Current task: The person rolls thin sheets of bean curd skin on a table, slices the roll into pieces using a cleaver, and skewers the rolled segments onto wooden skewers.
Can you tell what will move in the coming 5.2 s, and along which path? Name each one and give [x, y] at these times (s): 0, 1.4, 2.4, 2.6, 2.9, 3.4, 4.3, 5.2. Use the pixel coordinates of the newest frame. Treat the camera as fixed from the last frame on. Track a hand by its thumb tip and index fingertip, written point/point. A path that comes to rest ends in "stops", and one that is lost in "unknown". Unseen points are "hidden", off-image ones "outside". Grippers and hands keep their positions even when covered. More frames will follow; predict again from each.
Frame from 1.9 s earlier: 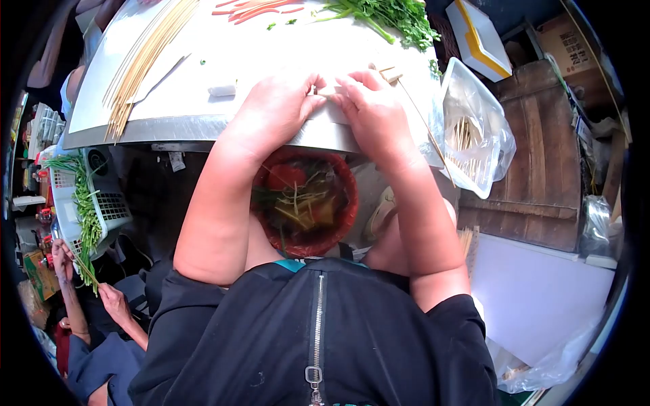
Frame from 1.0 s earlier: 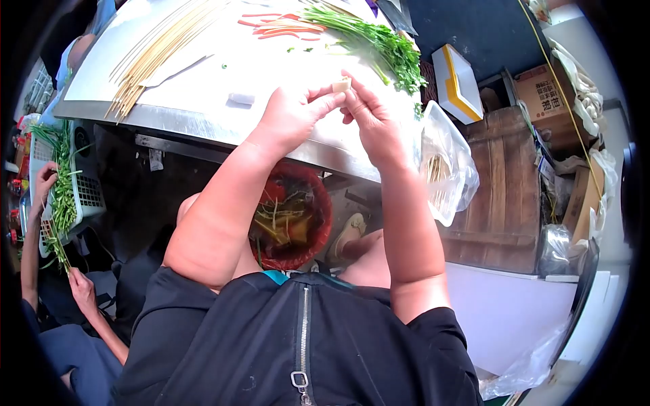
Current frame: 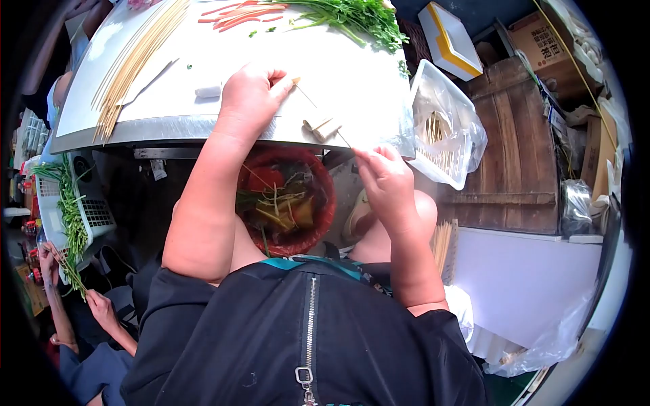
wooden skewer with bean curd rolls: [329, 129] [350, 76] [370, 83] stops
bean curd skin roll: [292, 81] [339, 67] [346, 64] stops
bean curd skin roll: [208, 91] [208, 91] [294, 85] [299, 90] [294, 90] [292, 95] [293, 90] [305, 96]
left hand: [290, 83]/[280, 76] [153, 43]/[149, 30] [280, 75]/[281, 65] [288, 97]/[289, 87] [283, 125]/[283, 114] [290, 106]/[287, 102] [292, 117]/[290, 105] [291, 100]/[292, 86]
right hand: [360, 162]/[357, 150] [335, 85]/[336, 70] [304, 102]/[299, 90] [304, 113]/[300, 103] [303, 123]/[298, 99] [300, 107]/[303, 104] [301, 115]/[303, 109] [308, 102]/[310, 87]

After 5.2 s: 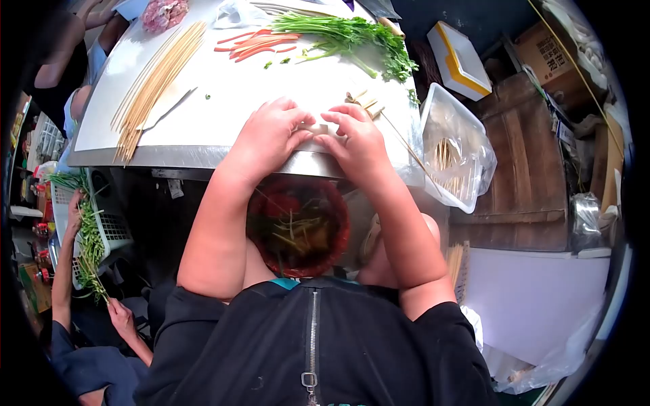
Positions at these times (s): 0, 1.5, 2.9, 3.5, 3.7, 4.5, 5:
wooden skewer with bean curd rolls: [382, 114] [382, 114] [354, 125] [336, 158] [336, 158] [318, 137] [347, 208]
bean curd skin roll: [356, 99] hidden [338, 110] [317, 143] [315, 143] [302, 121] [332, 176]
bean curd skin roll: [319, 128] [320, 114] [296, 111] [298, 112] [297, 112] [294, 114] [343, 174]
left hand: [305, 134]/[307, 121] [313, 121]/[316, 107] [295, 115]/[290, 108] [296, 112]/[289, 107] [296, 114]/[291, 108] [289, 111]/[288, 106] [330, 162]/[355, 157]
right hand: [321, 137]/[323, 121] [326, 129]/[324, 117] [383, 160]/[384, 153] [369, 191]/[367, 183] [368, 190]/[367, 184] [340, 155]/[341, 153] [438, 239]/[443, 228]

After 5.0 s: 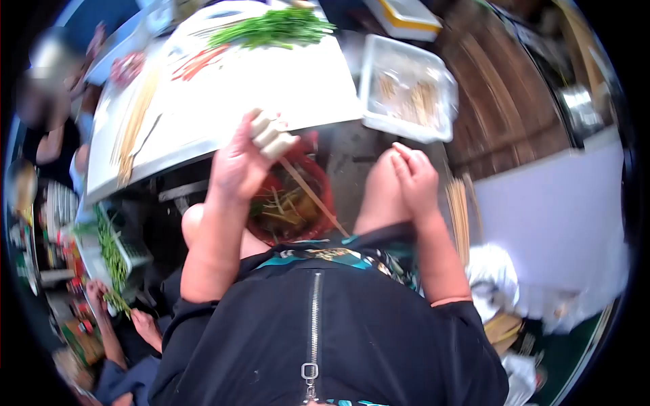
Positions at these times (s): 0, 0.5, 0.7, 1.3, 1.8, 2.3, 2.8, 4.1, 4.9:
wooden skewer with bean curd rolls: [281, 152] [315, 192] [321, 194] [280, 163] [251, 158] [283, 172] [280, 171] [340, 180] [335, 168]
bean curd skin roll: [265, 133] [302, 154] [304, 156] hidden hidden hidden hidden hidden hidden
bean curd skin roll: [258, 123] [297, 138] [301, 141] hidden hidden hidden hidden hidden hidden
bare wooden skewer: hidden hidden hidden [327, 178] [308, 183] [328, 190] [329, 187] [361, 197] [353, 188]
left hand: [241, 116]/[264, 107] [295, 148]/[309, 133] [306, 157]/[315, 133] [267, 138]/[271, 120] [233, 136]/[238, 122] [272, 147]/[265, 122] [242, 126]/[256, 106] [320, 140]/[316, 120] [317, 120]/[318, 108]
right hand: [394, 161]/[398, 150] [454, 237]/[455, 236] [456, 235]/[455, 235] [375, 220]/[366, 201] [356, 222]/[345, 204] [369, 227]/[357, 209] [366, 227]/[356, 210] [370, 216]/[367, 193] [370, 223]/[364, 208]

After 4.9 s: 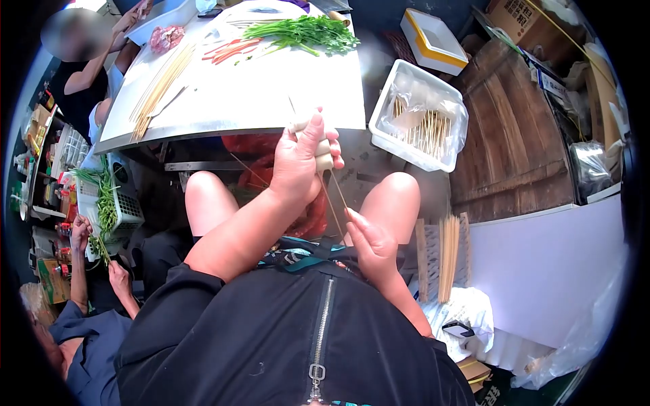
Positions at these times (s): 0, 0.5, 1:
wooden skewer with bean curd rolls: [323, 164] [312, 155] [317, 168]
left hand: [315, 116]/[322, 109] [291, 101]/[313, 98] [300, 118]/[319, 110]
right hand: [348, 228]/[346, 212] [353, 226]/[353, 210] [344, 217]/[342, 200]

